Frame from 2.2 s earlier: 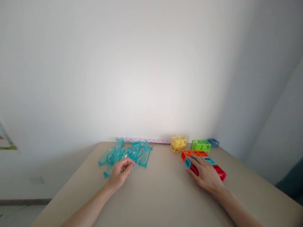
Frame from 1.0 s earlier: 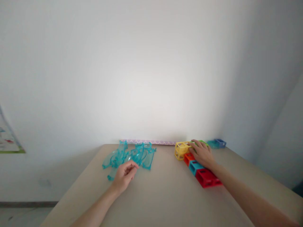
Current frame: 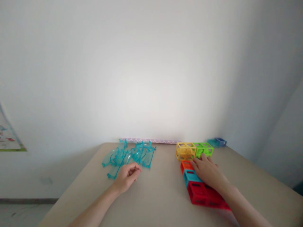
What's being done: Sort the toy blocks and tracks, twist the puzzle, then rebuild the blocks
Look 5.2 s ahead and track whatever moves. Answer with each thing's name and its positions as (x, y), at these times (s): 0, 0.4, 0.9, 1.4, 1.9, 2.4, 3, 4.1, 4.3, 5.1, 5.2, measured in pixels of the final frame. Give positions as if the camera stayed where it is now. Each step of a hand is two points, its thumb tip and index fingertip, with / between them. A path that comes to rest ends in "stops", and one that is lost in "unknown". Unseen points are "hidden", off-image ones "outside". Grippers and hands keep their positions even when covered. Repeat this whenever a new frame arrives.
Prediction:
red, blue and orange cube slab: (200, 185) (166, 192) (159, 191) (154, 175) (151, 175) (155, 187) (148, 197) (156, 201) stops
yellow cube block: (186, 151) (186, 151) (186, 151) (186, 151) (186, 151) (186, 151) (186, 151) (155, 161) (156, 161) (135, 154) (135, 154)
green two-cube block: (199, 149) (199, 149) (199, 149) (199, 149) (199, 149) (199, 149) (199, 149) (169, 166) (171, 165) (151, 166) (151, 166)
green two-cube block: (208, 149) (208, 149) (208, 149) (208, 149) (208, 149) (208, 149) (208, 149) (178, 166) (181, 166) (163, 173) (163, 174)
left hand: (141, 171)/(141, 174) (147, 198)/(152, 173) (150, 191)/(152, 173) (142, 177)/(137, 156) (141, 168)/(140, 159) (143, 169)/(140, 158) (142, 177)/(149, 171) (144, 179)/(145, 160) (144, 177)/(144, 159) (142, 166)/(128, 148) (143, 167)/(128, 148)
right hand: (191, 162)/(193, 163) (168, 165)/(166, 164) (169, 163)/(166, 161) (164, 169)/(162, 159) (159, 174)/(159, 159) (160, 168)/(154, 165) (183, 152)/(183, 148) (170, 161)/(167, 155) (178, 161)/(179, 147) (158, 173)/(159, 161) (157, 172)/(159, 161)

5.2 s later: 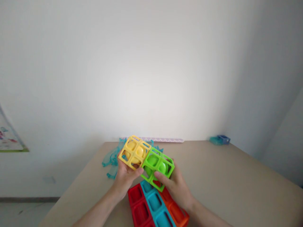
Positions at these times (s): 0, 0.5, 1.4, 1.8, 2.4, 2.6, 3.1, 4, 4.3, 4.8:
red, blue and orange cube slab: (157, 205) (157, 205) (157, 205) (157, 205) (162, 204) (168, 196) (183, 203) (172, 203) (175, 203) (172, 204)
yellow cube block: (134, 153) (132, 153) (130, 149) (140, 192) (133, 172) (135, 177) (137, 191) (134, 197) (136, 202) (132, 205)
green two-cube block: (151, 165) (149, 166) (123, 170) (114, 205) (121, 199) (127, 207) (129, 220) (131, 225) (138, 226) outside
green two-cube block: (163, 173) (161, 174) (171, 160) (160, 177) (141, 153) (141, 157) (143, 168) (136, 173) (138, 175) (137, 176)
left hand: (142, 167)/(128, 147) (141, 166)/(124, 146) (124, 157)/(128, 150) (130, 181)/(145, 168) (126, 169)/(133, 154) (131, 173)/(135, 157) (130, 184)/(138, 165) (135, 169)/(137, 168) (137, 173)/(143, 172) (139, 178)/(144, 180)
right hand: (157, 171)/(159, 159) (157, 172)/(156, 161) (172, 155)/(168, 159) (163, 165)/(152, 175) (173, 178)/(169, 180) (181, 175)/(180, 177) (183, 175)/(182, 177) (172, 176)/(178, 180) (170, 173)/(181, 178) (168, 173)/(179, 179)

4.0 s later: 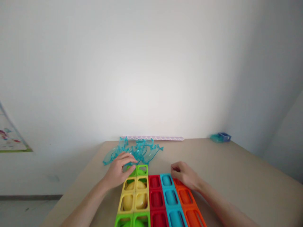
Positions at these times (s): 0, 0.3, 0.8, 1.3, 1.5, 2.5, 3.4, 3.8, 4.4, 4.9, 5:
red, blue and orange cube slab: (172, 200) (176, 199) (173, 200) (180, 198) (175, 192) (163, 174) (163, 170) stops
yellow cube block: (135, 194) (138, 199) (134, 202) (141, 215) (146, 214) (162, 212) (165, 218) (165, 217) (164, 216) (163, 214) (162, 214)
green two-cube block: (133, 221) (139, 222) (136, 224) (164, 226) (173, 225) (188, 211) (189, 211) (190, 215) (211, 210) (185, 159) (182, 161)
green two-cube block: (137, 170) (139, 172) (138, 174) (129, 196) (131, 199) (138, 216) (139, 222) (138, 222) (138, 222) (138, 218) (137, 218)
left hand: (135, 167)/(138, 166) (138, 170)/(144, 169) (140, 175)/(145, 178) (140, 179)/(143, 181) (143, 181)/(146, 184) (151, 204)/(161, 190) (174, 197)/(184, 196) (172, 199)/(184, 186) (173, 195)/(183, 188) stops
right hand: (173, 173)/(178, 177) (171, 171)/(182, 175) (168, 170)/(180, 176) (177, 173)/(184, 178) (174, 166)/(176, 169) (170, 161)/(168, 154) (180, 223)/(179, 218) outside/(178, 203) (227, 218)/(204, 196) (185, 164)/(181, 163) (183, 166)/(179, 164)

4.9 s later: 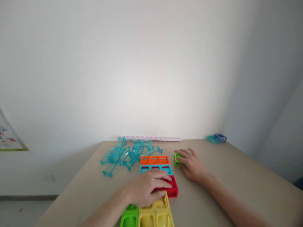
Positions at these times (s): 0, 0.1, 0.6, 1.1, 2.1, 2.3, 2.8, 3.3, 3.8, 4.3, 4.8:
red, blue and orange cube slab: (157, 170) (157, 170) (157, 170) (154, 174) (152, 173) (151, 173) (154, 177) (165, 174) (165, 174) (156, 172) (159, 176)
yellow cube block: (155, 212) (154, 213) (155, 213) (154, 208) (153, 203) (153, 204) (155, 209) (176, 205) (175, 205) (158, 206) (159, 207)
green two-cube block: (130, 217) (129, 217) (130, 217) (129, 209) (130, 204) (130, 204) (134, 209) (153, 204) (153, 205) (134, 207) (135, 209)
left hand: (165, 195)/(176, 189) (165, 195)/(176, 190) (165, 196)/(176, 191) (148, 157)/(154, 160) (156, 162)/(164, 163) (155, 161)/(163, 163) (152, 159)/(162, 162) (152, 159)/(161, 162) (151, 159)/(162, 162) (155, 161)/(166, 163) (166, 173)/(164, 164)
right hand: (180, 164)/(176, 163) (178, 166)/(173, 165) (174, 166)/(170, 164) (169, 180)/(157, 172) (161, 198)/(146, 182) (161, 200)/(146, 184) (166, 209)/(153, 193) (181, 197)/(168, 187) (181, 197)/(168, 187) (162, 199)/(152, 192) (177, 165)/(172, 158)

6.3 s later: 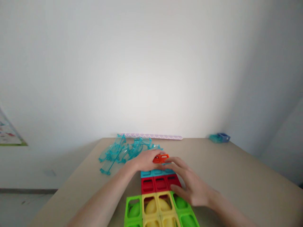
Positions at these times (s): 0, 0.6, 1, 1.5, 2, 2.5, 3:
left hand: (166, 170)/(166, 155) (165, 204)/(166, 157) (165, 203)/(166, 156) (165, 205)/(166, 157) (165, 206)/(166, 157) (163, 206)/(167, 157) unknown
right hand: (174, 188)/(163, 171) (178, 198)/(166, 170) (180, 200)/(167, 172) (182, 202)/(169, 173) (181, 203)/(168, 174) (183, 204)/(170, 174) (184, 194)/(177, 170)

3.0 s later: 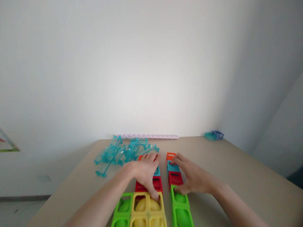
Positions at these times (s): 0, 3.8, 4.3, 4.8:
green two-cube block: (181, 207) (169, 205) stops
green two-cube block: hidden (114, 214) (120, 214) (123, 221)
right hand: (179, 191)/(172, 168) outside (156, 201)/(156, 181) (158, 210)/(153, 179)

